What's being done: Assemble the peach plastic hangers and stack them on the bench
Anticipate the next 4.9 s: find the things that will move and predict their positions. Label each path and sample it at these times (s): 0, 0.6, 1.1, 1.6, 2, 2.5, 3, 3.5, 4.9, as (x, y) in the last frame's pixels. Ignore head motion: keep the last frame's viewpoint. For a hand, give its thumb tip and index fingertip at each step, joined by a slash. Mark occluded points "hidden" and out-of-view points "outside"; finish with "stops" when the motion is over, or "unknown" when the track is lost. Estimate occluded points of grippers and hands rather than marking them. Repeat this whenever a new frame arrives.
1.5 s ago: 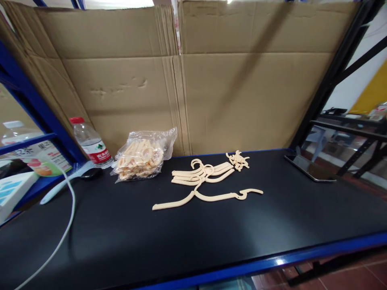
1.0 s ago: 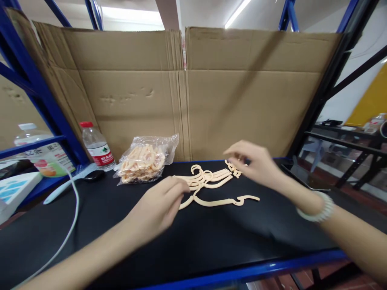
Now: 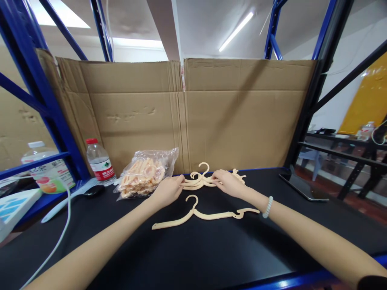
peach plastic hanger: (201, 178) (196, 190) (188, 192) (188, 194) (187, 194) (187, 193) (184, 194) stops
small peach hanger end hook: hidden hidden hidden hidden hidden (238, 171) (228, 174) (227, 186) (229, 178)
left hand: (182, 185)/(184, 185) (193, 195)/(195, 195) (187, 194)/(186, 200) (188, 194)/(187, 200) (188, 194)/(187, 198) (187, 193)/(186, 199) (186, 195)/(185, 200) (185, 196)/(186, 200) (185, 193)/(184, 199)
right hand: (215, 182)/(213, 184) (210, 197)/(207, 198) (230, 176)/(229, 177) (245, 182)/(240, 183) (241, 183)/(239, 184) (240, 166)/(239, 166) (221, 188)/(224, 183) (221, 189)/(224, 193) (218, 188)/(221, 188)

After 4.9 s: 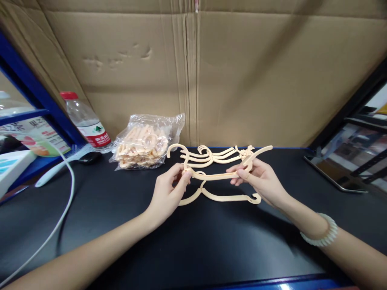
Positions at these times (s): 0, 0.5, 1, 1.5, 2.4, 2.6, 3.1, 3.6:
peach plastic hanger: (201, 189) (201, 189) (201, 189) (203, 197) (208, 184) stops
peach plastic hanger: (187, 169) (200, 186) (204, 194) (204, 191) (208, 180) stops
small peach hanger end hook: (253, 157) (259, 185) (262, 196) (267, 192) (257, 171) stops
left hand: (191, 172)/(190, 179) (199, 186)/(197, 182) (195, 203)/(197, 200) (190, 201)/(194, 202) (196, 189)/(201, 187) (195, 187)/(202, 185) (179, 168)/(186, 164) (178, 165)/(182, 158)
right hand: (237, 170)/(239, 170) (266, 184)/(259, 178) (268, 199)/(262, 194) (225, 201)/(217, 189) (227, 189)/(223, 185) (226, 188)/(222, 183) (229, 182)/(224, 181) (230, 180)/(226, 179)

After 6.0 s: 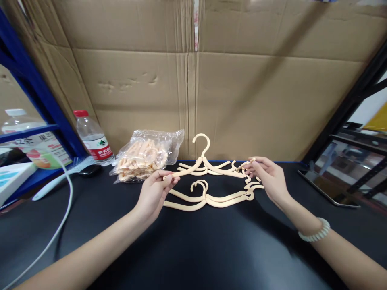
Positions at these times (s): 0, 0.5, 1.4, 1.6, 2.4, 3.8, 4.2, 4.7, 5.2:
peach plastic hanger: (202, 160) (201, 163) (200, 163) (201, 164) (203, 167) (196, 160) (199, 166) (200, 188) (202, 197)
small peach hanger end hook: (246, 165) (238, 165) (242, 179) (242, 180) (240, 176) (257, 166) (258, 167) (260, 190) (269, 198)
left hand: (173, 177)/(171, 175) (171, 179)/(168, 178) (169, 179)/(166, 177) (170, 178)/(166, 176) (171, 178)/(167, 177) (166, 179)/(166, 176) (188, 182)/(186, 180) (180, 197)/(183, 197) (181, 213)/(186, 210)
right hand: (253, 161)/(249, 161) (238, 175)/(240, 175) (240, 176)/(244, 181) (239, 176)/(243, 183) (235, 179)/(240, 186) (249, 165)/(248, 167) (251, 165)/(251, 165) (261, 199)/(250, 194) (264, 200)/(260, 211)

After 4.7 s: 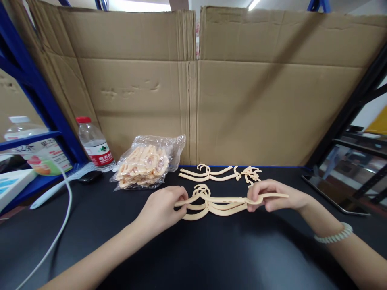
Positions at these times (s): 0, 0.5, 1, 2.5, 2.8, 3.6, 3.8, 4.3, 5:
peach plastic hanger: (207, 209) (207, 209) (207, 209) (209, 201) stops
peach plastic hanger: (207, 205) (207, 205) (207, 205) (210, 198) stops
peach plastic hanger: (203, 196) (205, 205) (207, 213) (208, 205) stops
small peach hanger end hook: (265, 197) (275, 206) (272, 194) (276, 220) (268, 205) (265, 204) stops
left hand: (182, 205)/(186, 204) (184, 222)/(188, 219) (182, 231)/(188, 227) (187, 211)/(200, 201) (189, 212)/(203, 201) (190, 210)/(202, 202) (190, 211)/(202, 202) (190, 210)/(202, 202) (189, 182)/(196, 179)
right hand: (267, 207)/(255, 202) (270, 209)/(266, 221) (267, 196)/(266, 201) (220, 218)/(216, 192) (224, 214)/(217, 196) (225, 214)/(217, 197) (225, 214)/(217, 197) (225, 214)/(216, 197) (241, 180)/(235, 177)

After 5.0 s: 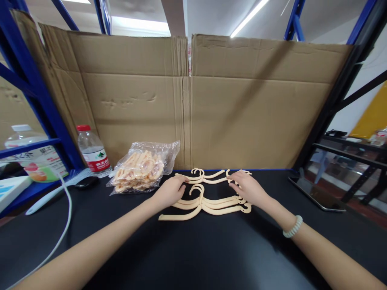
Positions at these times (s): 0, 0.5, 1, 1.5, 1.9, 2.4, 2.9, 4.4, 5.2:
peach plastic hanger: (202, 180) (204, 179) (202, 169) (195, 179) (192, 185) (192, 187) (191, 187) (186, 182) (187, 185)
small peach hanger end hook: hidden hidden hidden hidden (237, 174) (236, 175) (245, 170) (228, 184) (226, 185)
left hand: (183, 185)/(190, 183) (190, 181)/(192, 183) (189, 174)/(192, 175) (179, 193)/(181, 191) (178, 198)/(181, 196) (180, 198)/(183, 197) (179, 197)/(181, 194) (173, 194)/(175, 190) (172, 194)/(175, 191)
right hand: (231, 183)/(226, 180) (238, 185)/(235, 186) (237, 187)/(234, 187) (234, 178)/(232, 181) (237, 182)/(233, 185) (230, 184)/(228, 187) (245, 168)/(242, 166) (224, 192)/(229, 195) (221, 194)/(227, 198)

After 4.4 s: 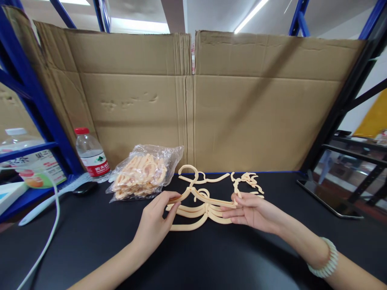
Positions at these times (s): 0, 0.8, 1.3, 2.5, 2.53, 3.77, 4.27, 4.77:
peach plastic hanger: (207, 209) (207, 209) (207, 209) (207, 209) (207, 209) (207, 209) (207, 209) (208, 218)
peach plastic hanger: (207, 205) (207, 205) (207, 205) (207, 205) (207, 205) (207, 205) (207, 205) (209, 213)
peach plastic hanger: (207, 214) (207, 214) (207, 214) (207, 214) (207, 214) (207, 214) (207, 214) (207, 224)
peach plastic hanger: (191, 188) (192, 191) (192, 186) (202, 221) stops
small peach hanger end hook: (236, 189) (234, 190) (237, 186) (257, 214) (257, 214) (261, 216) (261, 216) (262, 219)
right hand: (234, 199)/(238, 203) (231, 202)/(236, 206) (230, 200)/(233, 202) (253, 209)/(251, 208) (252, 208)/(250, 207) (259, 179)/(257, 180) (268, 175)/(265, 177) (269, 174)/(266, 176)

